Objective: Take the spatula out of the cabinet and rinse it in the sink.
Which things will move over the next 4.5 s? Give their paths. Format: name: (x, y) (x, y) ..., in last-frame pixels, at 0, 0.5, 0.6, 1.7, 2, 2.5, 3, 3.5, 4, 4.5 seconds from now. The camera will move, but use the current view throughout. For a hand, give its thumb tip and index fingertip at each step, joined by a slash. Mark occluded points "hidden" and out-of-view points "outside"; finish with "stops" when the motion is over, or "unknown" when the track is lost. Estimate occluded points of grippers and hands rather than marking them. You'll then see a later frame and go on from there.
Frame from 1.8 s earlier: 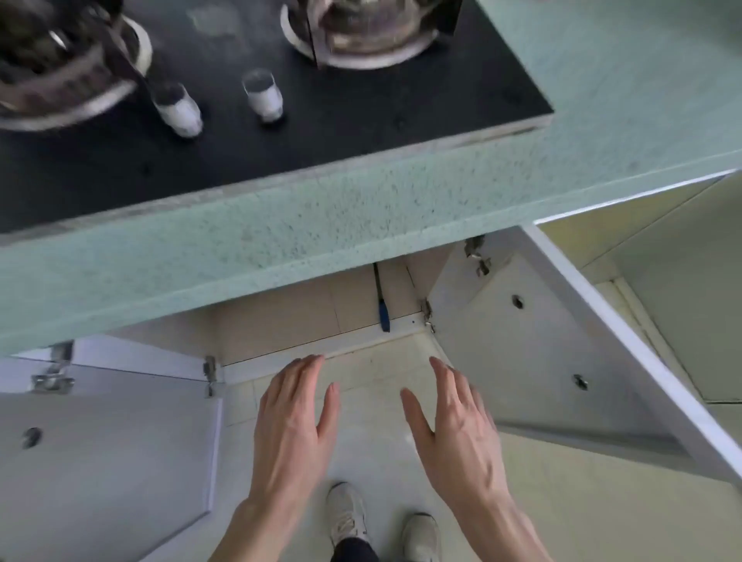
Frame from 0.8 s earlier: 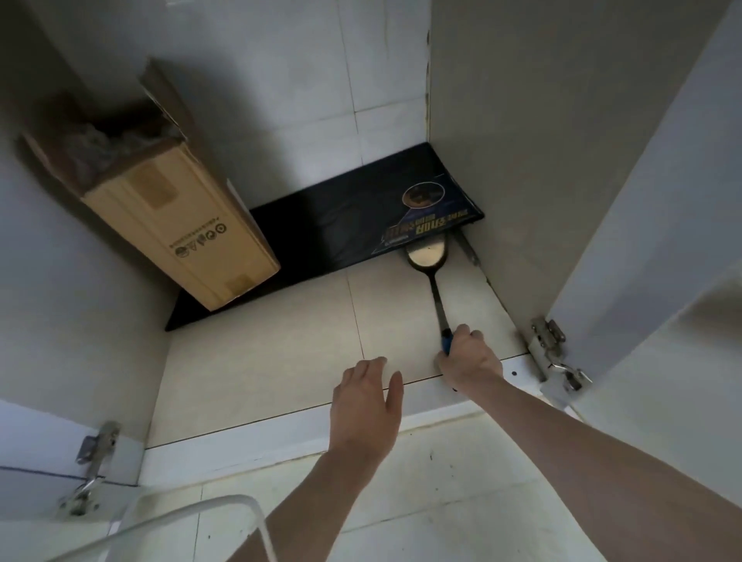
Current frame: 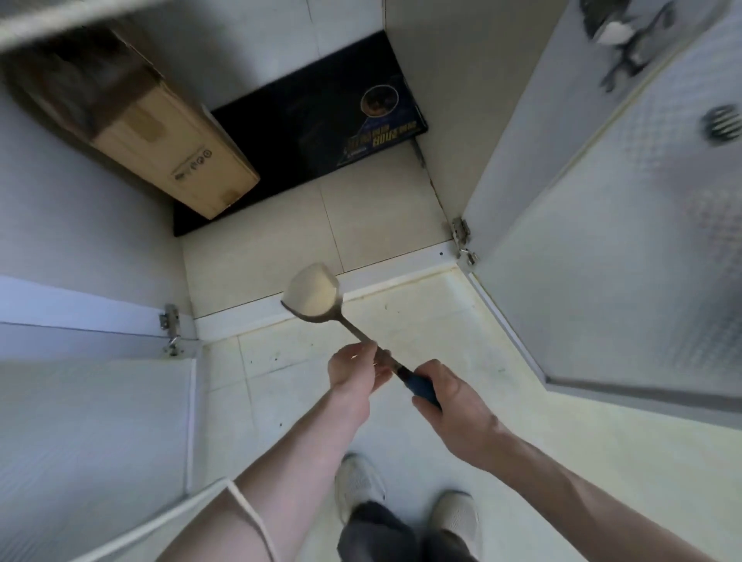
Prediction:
left hand: (373, 351)/(382, 355) outside unknown

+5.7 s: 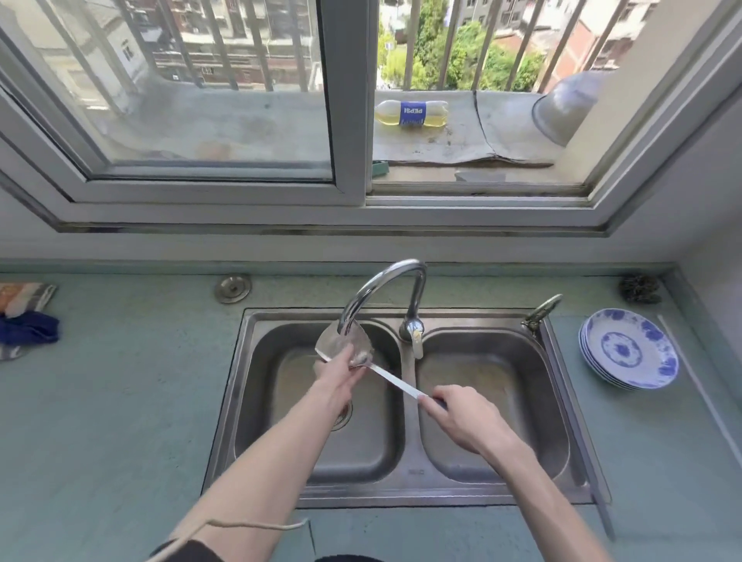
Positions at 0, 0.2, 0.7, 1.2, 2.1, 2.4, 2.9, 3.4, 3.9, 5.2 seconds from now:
metal spatula with blue handle: (394, 380) (392, 380) (379, 365) (387, 373) (404, 389) (387, 399) (389, 397) (403, 386) (390, 386) (390, 384)
left hand: (356, 348)/(349, 351) (335, 322)/(347, 341) (333, 333)/(341, 339) (341, 330)/(324, 334) (381, 355)/(381, 332) (347, 336)/(340, 347) (351, 315)/(339, 336) (357, 341)/(353, 336) (335, 315)/(338, 327) (332, 322)/(344, 347)
right hand: (421, 394)/(441, 417) (420, 394)/(448, 420) (429, 389)/(427, 392) (440, 403)/(447, 416) (473, 405)/(475, 448) (465, 401)/(465, 436) (470, 408)/(469, 443) (484, 406)/(475, 444) (476, 406)/(468, 446) (469, 405)/(458, 443)

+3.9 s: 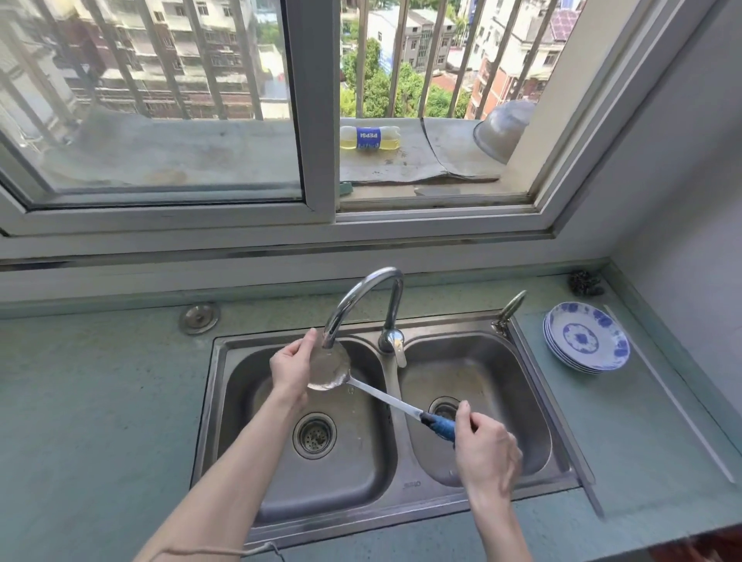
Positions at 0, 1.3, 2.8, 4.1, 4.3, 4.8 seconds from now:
metal spatula with blue handle: (381, 395) (381, 393) (356, 368) (319, 358) (314, 347) (317, 336)
left hand: (317, 331)/(321, 342) (315, 339)/(329, 363) (349, 351)/(361, 352) (309, 349)/(320, 347) (334, 351)/(339, 351) (336, 344)/(337, 343)
right hand: (466, 403)/(464, 443) (461, 401)/(457, 440) (427, 385)/(410, 405) (392, 371)/(376, 385) (383, 367)/(369, 379) (376, 359)/(367, 375)

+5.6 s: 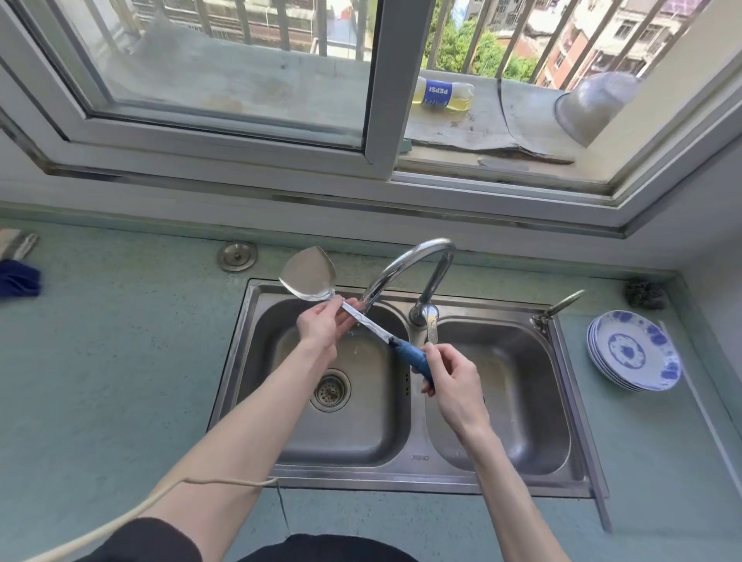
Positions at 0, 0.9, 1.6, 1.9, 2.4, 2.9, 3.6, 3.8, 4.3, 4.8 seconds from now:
metal spatula with blue handle: (364, 321) (414, 353) (423, 364) (421, 355) (414, 367) (412, 365) (401, 371) (409, 360) (405, 359) (407, 383)
left hand: (342, 301)/(345, 303) (359, 312)/(361, 317) (353, 314)/(367, 320) (365, 315)/(348, 283) (382, 324)/(373, 298) (388, 340)/(382, 314) (357, 315)/(347, 290) (381, 349)/(380, 318) (383, 336)/(379, 306) (358, 311)/(338, 329)
right hand: (429, 345)/(417, 358) (474, 382)/(469, 392) (474, 382)/(496, 416) (466, 376)/(491, 413) (450, 382)/(481, 421) (445, 377)/(470, 419) (440, 385)/(472, 431) (441, 376)/(471, 425) (438, 376)/(468, 423) (481, 384)/(488, 436)

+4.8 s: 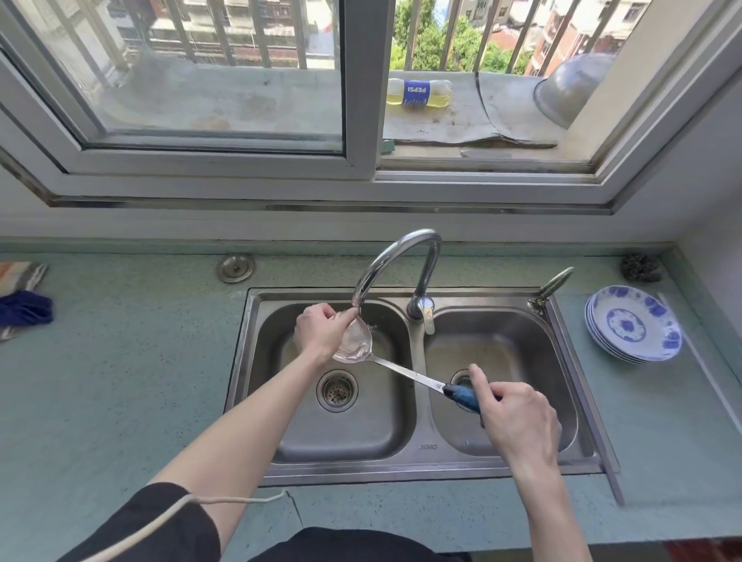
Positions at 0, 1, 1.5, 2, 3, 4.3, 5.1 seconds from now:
metal spatula with blue handle: (405, 372) (428, 347) (416, 350) (410, 347) (371, 329) (333, 310) (325, 311)
left hand: (353, 308)/(336, 328) (361, 302)/(361, 320) (346, 306)/(363, 317) (356, 315)/(365, 322) (350, 304)/(358, 309) (351, 317)/(353, 316) (335, 308)/(333, 315)
right hand: (474, 365)/(485, 415) (497, 360)/(492, 405) (481, 364)/(479, 400) (470, 362)/(475, 403) (429, 347)/(420, 381) (381, 325)/(388, 349) (340, 304)/(350, 329)

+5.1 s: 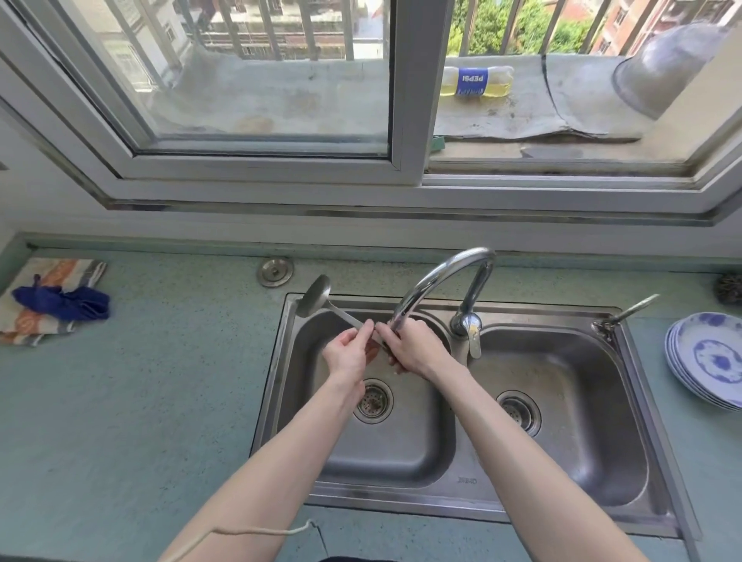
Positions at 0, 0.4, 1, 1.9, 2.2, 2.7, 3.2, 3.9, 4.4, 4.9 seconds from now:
metal spatula with blue handle: (362, 328) (393, 338) (408, 340) (408, 366) (417, 367) (452, 376) (455, 373) (442, 377) (440, 368) (435, 363)
left hand: (372, 324)/(370, 332) (385, 322)/(398, 328) (384, 308)/(404, 322) (379, 329)/(395, 334) (378, 327)/(380, 331) (386, 321)/(389, 328) (426, 331)/(417, 309) (377, 305)/(380, 328) (391, 331)/(398, 329) (367, 324)/(386, 324)
right hand: (378, 323)/(388, 350) (404, 347)/(418, 374) (420, 351)/(425, 380) (437, 391)/(444, 419) (448, 387)/(460, 414) (496, 389)/(496, 429) (503, 389)/(503, 426) (492, 386)/(494, 423) (490, 381)/(488, 411) (475, 374)/(470, 415)

